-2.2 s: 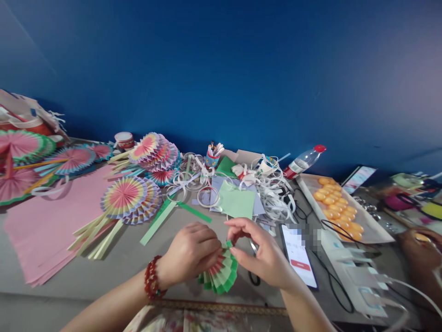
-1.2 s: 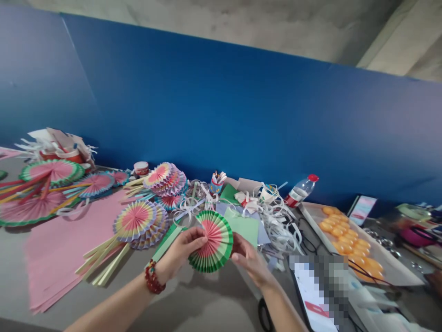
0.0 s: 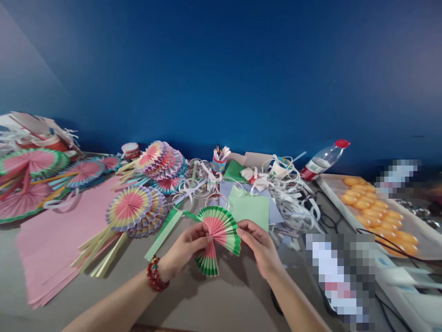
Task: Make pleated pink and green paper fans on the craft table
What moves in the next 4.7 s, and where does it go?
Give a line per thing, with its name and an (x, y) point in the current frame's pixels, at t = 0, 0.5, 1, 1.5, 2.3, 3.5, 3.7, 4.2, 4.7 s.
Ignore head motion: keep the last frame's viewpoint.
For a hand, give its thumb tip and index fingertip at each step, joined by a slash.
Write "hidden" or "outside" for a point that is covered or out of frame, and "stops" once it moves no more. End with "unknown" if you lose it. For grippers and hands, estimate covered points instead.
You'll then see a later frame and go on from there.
pink and green pleated paper fan: (216, 237) (219, 242) (221, 274) (216, 278) stops
thin roll of double-sided tape: (216, 202) (216, 202) (216, 202) (221, 200) (204, 216) (207, 221) (206, 221) (210, 224) (205, 219)
left hand: (215, 237)/(213, 235) (214, 244)/(223, 233) (210, 267)/(220, 267) (207, 229)/(212, 226) (205, 235)/(207, 237) (215, 240)/(214, 238) (214, 239)/(212, 238) (207, 232)/(211, 234) (201, 228)/(205, 232)
right hand: (238, 228)/(236, 234) (239, 240)/(237, 245) (233, 213)/(221, 211) (225, 212)/(223, 210) (220, 235)/(218, 228) (223, 234)/(225, 240) (221, 236)/(224, 228) (234, 225)/(235, 228) (228, 232)/(231, 234)

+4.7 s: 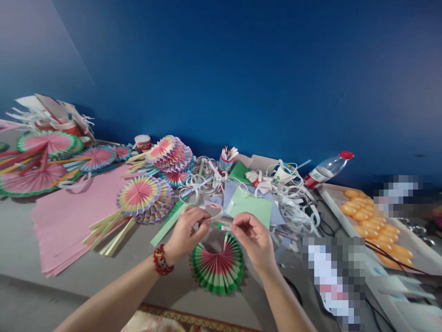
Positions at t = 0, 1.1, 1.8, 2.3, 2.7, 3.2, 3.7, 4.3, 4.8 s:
pink and green pleated paper fan: (218, 267) (221, 266) (222, 242) (223, 239) (223, 234) (222, 240) (224, 238) (226, 234) (226, 240)
short white strip of tape: (223, 224) (237, 242) (244, 199) (237, 191) (253, 197) (258, 189) (256, 188) (252, 187) (257, 187)
left hand: (208, 219)/(211, 223) (223, 255)/(231, 248) (220, 238)/(225, 224) (221, 243)/(226, 225) (220, 234)/(221, 222) (224, 242)/(223, 227) (223, 240)/(232, 234) (225, 241)/(237, 234) (225, 244)/(237, 233)
right hand: (234, 225)/(236, 227) (234, 294)/(234, 257) (251, 235)/(247, 215) (243, 220)/(240, 203) (231, 245)/(242, 210) (242, 227)/(255, 202) (246, 223)/(256, 200) (245, 222)/(252, 197) (252, 216)/(257, 196)

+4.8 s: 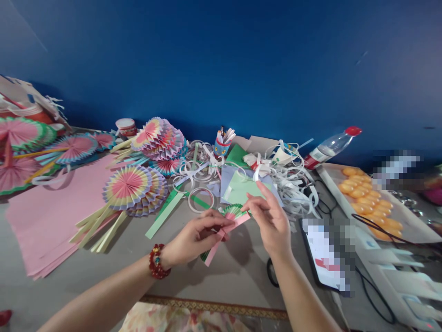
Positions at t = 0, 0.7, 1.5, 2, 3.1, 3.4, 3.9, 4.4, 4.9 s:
pink and green pleated paper fan: (224, 230) (217, 233) stops
short white strip of tape: (257, 172) (229, 229) (228, 223) (228, 223) (227, 224) (227, 224) stops
left hand: (223, 235)/(236, 222) (222, 232)/(230, 220) (221, 233)/(229, 220) (221, 233)/(229, 220) (221, 233)/(229, 219) (221, 233)/(229, 219) (221, 233)/(228, 216) stops
right hand: (252, 203)/(258, 181) (240, 218)/(245, 224) (238, 212)/(240, 217) (238, 214)/(242, 219) (236, 213)/(239, 217) (236, 213)/(239, 215) stops

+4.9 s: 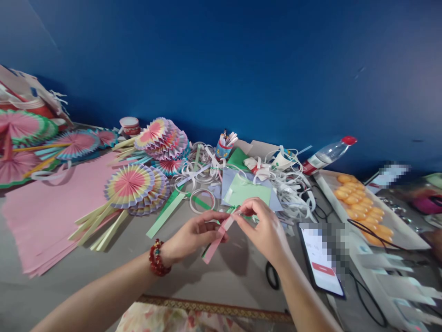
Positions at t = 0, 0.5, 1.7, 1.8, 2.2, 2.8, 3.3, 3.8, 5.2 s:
pink and green pleated paper fan: (219, 234) (221, 231) (216, 234) (217, 237) (217, 231) (218, 223) (223, 218) stops
left hand: (225, 234)/(231, 217) (224, 233)/(230, 215) (227, 229)/(225, 214) (227, 231)/(227, 214) (225, 226)/(224, 214) (219, 220)/(221, 209) (217, 226)/(221, 206) (216, 228)/(223, 207) (217, 230)/(225, 209)
right hand: (238, 213)/(243, 215) (237, 211)/(240, 210) (236, 218)/(240, 203) (238, 217)/(240, 202) (238, 219)/(243, 206) (230, 223)/(225, 221) (226, 223)/(225, 223) stops

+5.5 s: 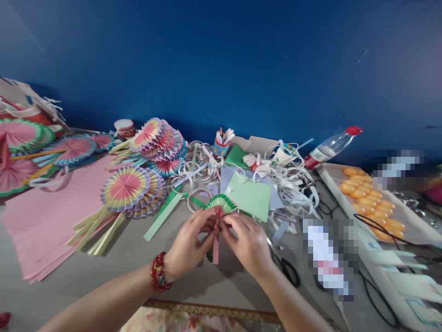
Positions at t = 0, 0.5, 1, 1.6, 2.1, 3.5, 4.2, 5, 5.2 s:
pink and green pleated paper fan: (220, 219) (219, 221) (219, 222) (219, 223) (219, 223) (218, 220) (210, 222) (210, 235) (216, 220)
left hand: (215, 230)/(221, 209) (216, 229)/(222, 209) (216, 229)/(222, 210) (216, 228)/(220, 209) (217, 227)/(220, 208) (219, 222)/(215, 216) (214, 218)/(209, 212) (211, 227)/(218, 224) (207, 217)/(211, 216)
right hand: (225, 223)/(222, 225) (225, 224)/(223, 225) (225, 223)/(222, 224) (225, 226)/(221, 224) (224, 225)/(221, 226) (251, 219)/(252, 227) (235, 225)/(226, 223) (224, 234)/(224, 203) (228, 225)/(239, 196)

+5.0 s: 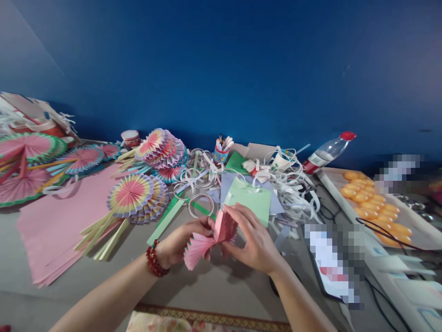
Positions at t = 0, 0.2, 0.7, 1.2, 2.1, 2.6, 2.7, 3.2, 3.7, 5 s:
pink and green pleated paper fan: (211, 239) (216, 224) (219, 226) (222, 232) (223, 244) (223, 247) (222, 249) (221, 250) (220, 249) (216, 240)
left hand: (211, 231)/(218, 228) (207, 221)/(211, 220) (215, 225)/(216, 224) (217, 230)/(215, 227) (222, 241)/(221, 242) (223, 248)/(221, 248) (223, 250)/(220, 251) (223, 250)/(218, 253) (221, 247)/(217, 249) (218, 235)/(216, 238)
right hand: (224, 238)/(224, 207) (228, 229)/(238, 201) (226, 230)/(240, 205) (252, 229)/(249, 228) (253, 230)/(254, 235) (250, 230)/(252, 236) (249, 230)/(252, 237) (247, 230)/(248, 236) (248, 232)/(246, 233) (245, 232)/(243, 238)

